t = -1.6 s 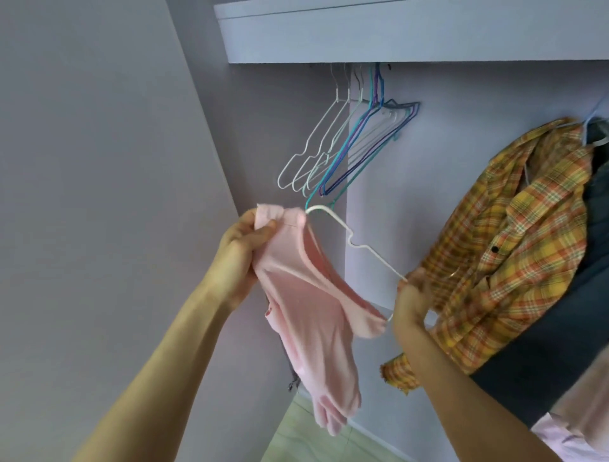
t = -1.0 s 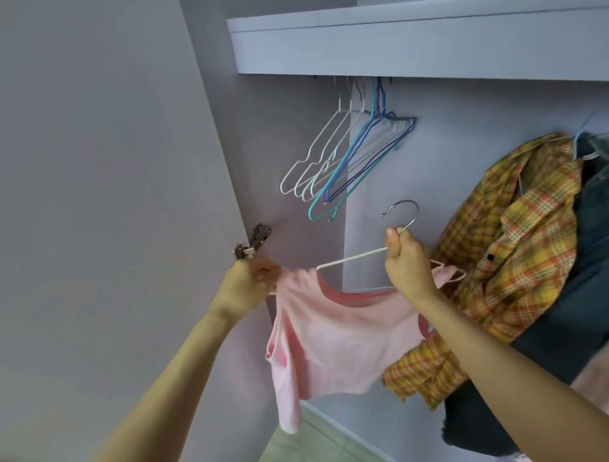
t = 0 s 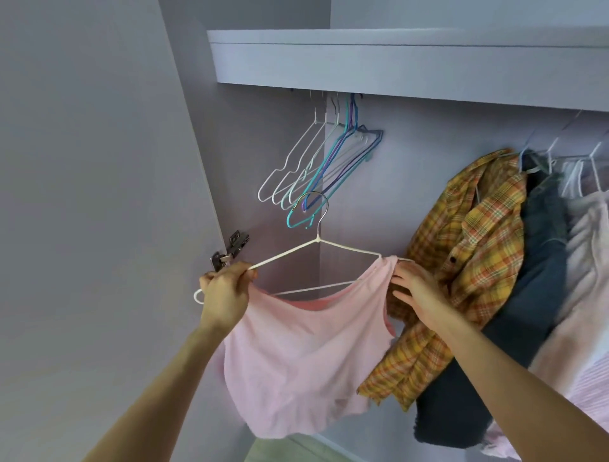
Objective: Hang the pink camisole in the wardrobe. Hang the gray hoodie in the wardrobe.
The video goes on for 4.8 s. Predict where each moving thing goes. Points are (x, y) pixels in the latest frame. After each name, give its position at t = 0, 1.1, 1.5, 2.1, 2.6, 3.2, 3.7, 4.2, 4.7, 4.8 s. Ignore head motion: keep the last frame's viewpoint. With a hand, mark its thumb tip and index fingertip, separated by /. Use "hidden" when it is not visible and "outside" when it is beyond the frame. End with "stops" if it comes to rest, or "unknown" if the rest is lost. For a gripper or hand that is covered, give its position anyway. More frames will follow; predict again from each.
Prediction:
pink camisole: (304, 362) (307, 343) (309, 349) (400, 307) (420, 266) (413, 292) outside stops
white wire hanger: (318, 255) (317, 245) (329, 249) (444, 180) (482, 168) (477, 165) (495, 220) stops
left hand: (242, 271)/(250, 276) (245, 259)/(252, 263) (259, 255)/(266, 252) (351, 201)/(356, 169) (409, 157)/(445, 82) (389, 176)/(423, 107) (200, 393)/(198, 364) unknown
right hand: (392, 268)/(388, 266) (417, 258)/(414, 242) (400, 287)/(407, 297) (448, 248)/(437, 253) (474, 198)/(478, 199) (462, 229)/(482, 210) (285, 390)/(273, 379) outside unknown

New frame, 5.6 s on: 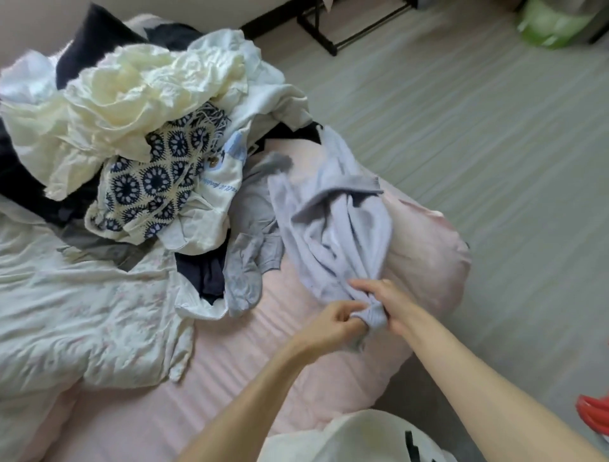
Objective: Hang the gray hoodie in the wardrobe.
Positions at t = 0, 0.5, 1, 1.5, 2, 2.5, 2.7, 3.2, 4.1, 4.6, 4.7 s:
gray hoodie with lettering: (338, 233) (547, 449) outside outside outside outside outside hidden hidden hidden outside
left hand: (367, 325)/(377, 326) outside/(568, 432) outside outside outside outside unknown
right hand: (347, 277)/(343, 286) outside outside outside outside unknown

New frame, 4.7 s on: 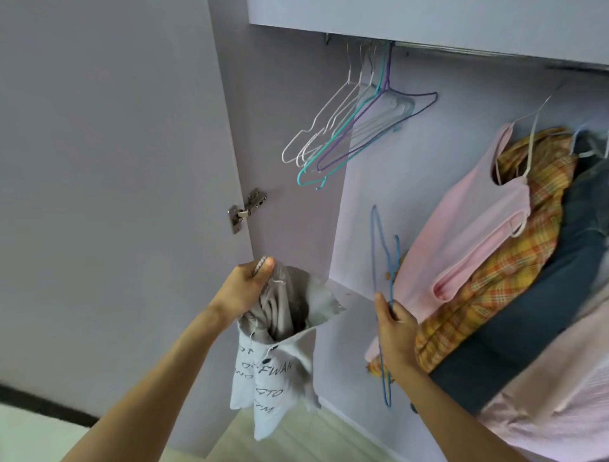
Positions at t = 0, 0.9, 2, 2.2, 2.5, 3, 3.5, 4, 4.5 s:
gray hoodie with lettering: (276, 357) (261, 360) (279, 325) (295, 318) (317, 331) (331, 349) (308, 349) (345, 352) (439, 292)
blue wire hanger: (385, 291) (322, 248) (324, 246) (345, 251) (362, 252) (352, 261) (321, 249) (347, 246) (480, 141)
left hand: (271, 256)/(263, 281) (254, 266)/(272, 287) (211, 297)/(181, 259) (190, 281)/(199, 274) (201, 270)/(216, 260) (262, 269)/(268, 259) (239, 256)/(245, 253) (281, 255)/(282, 234) (367, 171)/(374, 129)
right hand: (375, 296)/(385, 321) (352, 248)/(347, 260) (334, 232)/(332, 220) (358, 236)/(356, 227) (372, 239)/(371, 231) (359, 241)/(355, 233) (383, 272)/(378, 262) (427, 293)/(439, 315) (482, 209)/(463, 234)

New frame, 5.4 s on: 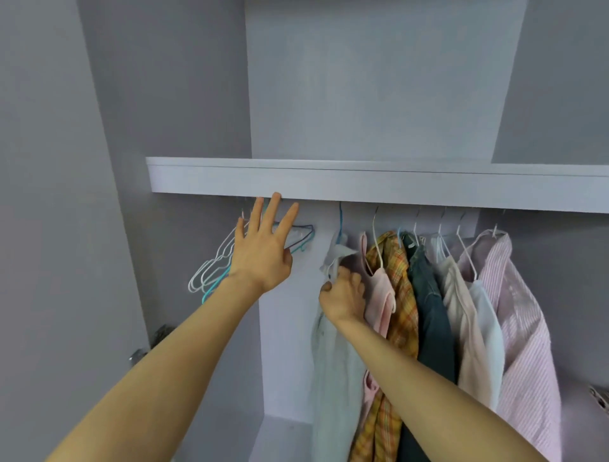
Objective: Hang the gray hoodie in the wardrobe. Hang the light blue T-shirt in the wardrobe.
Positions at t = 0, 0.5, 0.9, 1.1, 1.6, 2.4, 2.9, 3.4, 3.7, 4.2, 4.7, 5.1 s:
gray hoodie with lettering: (338, 362) (327, 322) stops
light blue T-shirt: hidden hidden hidden hidden hidden hidden hidden hidden outside outside (173, 440) (217, 390)
left hand: (285, 247)/(293, 199) outside unknown
right hand: (331, 285)/(339, 273) outside unknown

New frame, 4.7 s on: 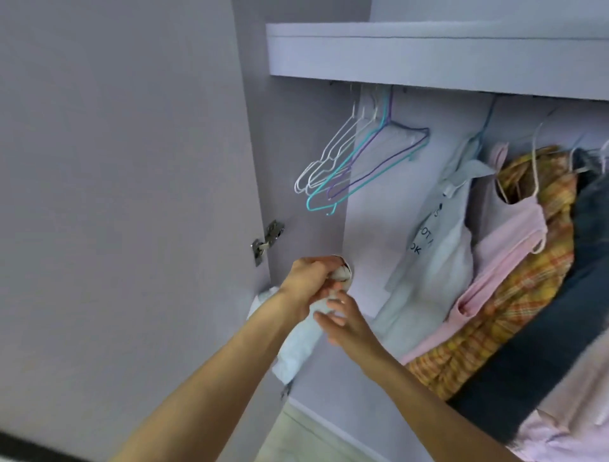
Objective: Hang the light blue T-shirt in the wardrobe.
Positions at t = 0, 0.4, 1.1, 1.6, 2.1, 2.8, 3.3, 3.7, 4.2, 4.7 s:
light blue T-shirt: (300, 329) (334, 296) (316, 290) (285, 284) (295, 301) (311, 367) (312, 338) (315, 358) (334, 352) (342, 368)
purple wire hanger: (383, 152) (383, 152) (383, 152) (382, 149) (397, 153) (382, 277) (347, 288) (354, 293) (361, 282) (386, 282)
left hand: (341, 264)/(348, 265) (325, 229)/(340, 218) (285, 218)/(285, 200) (271, 213)/(272, 212) (279, 230)/(285, 227) (294, 276)/(293, 283) (286, 261)/(290, 268) (242, 287)/(244, 294) (249, 331)/(245, 303) (246, 329)/(276, 314)
right hand: (314, 315)/(326, 294) (336, 263)/(343, 265) (372, 248)/(357, 238) (339, 169)/(338, 169) (363, 189)/(362, 184) (412, 281)/(411, 300) (370, 290)/(376, 296) (361, 278)/(360, 286) (369, 261)/(370, 269) (392, 262)/(394, 266)

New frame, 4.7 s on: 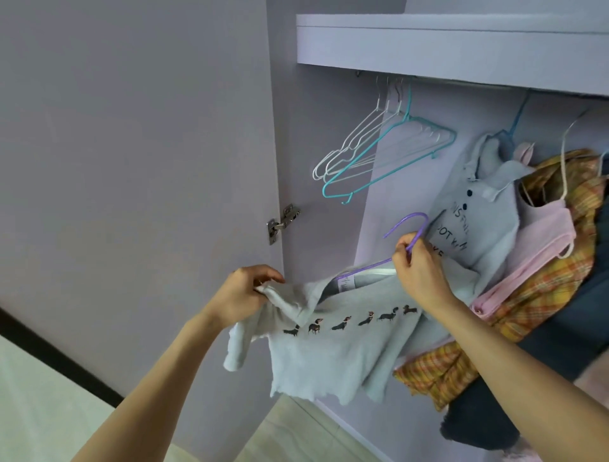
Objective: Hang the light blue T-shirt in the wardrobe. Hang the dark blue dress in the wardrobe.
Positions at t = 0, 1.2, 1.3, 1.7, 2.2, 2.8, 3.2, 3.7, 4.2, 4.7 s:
light blue T-shirt: (338, 338) (331, 325) (324, 327) (353, 333) (421, 282) (418, 236) (411, 243) (404, 248) hidden hidden
purple wire hanger: (388, 264) (366, 248) (361, 246) (379, 255) (451, 168) (463, 139) (455, 143) (454, 143) hidden hidden
left hand: (254, 295)/(283, 285) (284, 259)/(284, 261) (275, 257)/(277, 259) (295, 258)/(297, 257) (362, 187)/(357, 154) (400, 145)/(424, 84) (384, 160)/(408, 104) (260, 329)/(256, 301) outside unknown
right hand: (399, 250)/(399, 253) (368, 235)/(366, 241) (371, 249)/(369, 232) (423, 284)/(427, 295) (458, 204)/(448, 215) (462, 147)/(455, 156) (448, 183)/(454, 171) (327, 323)/(314, 319) outside unknown

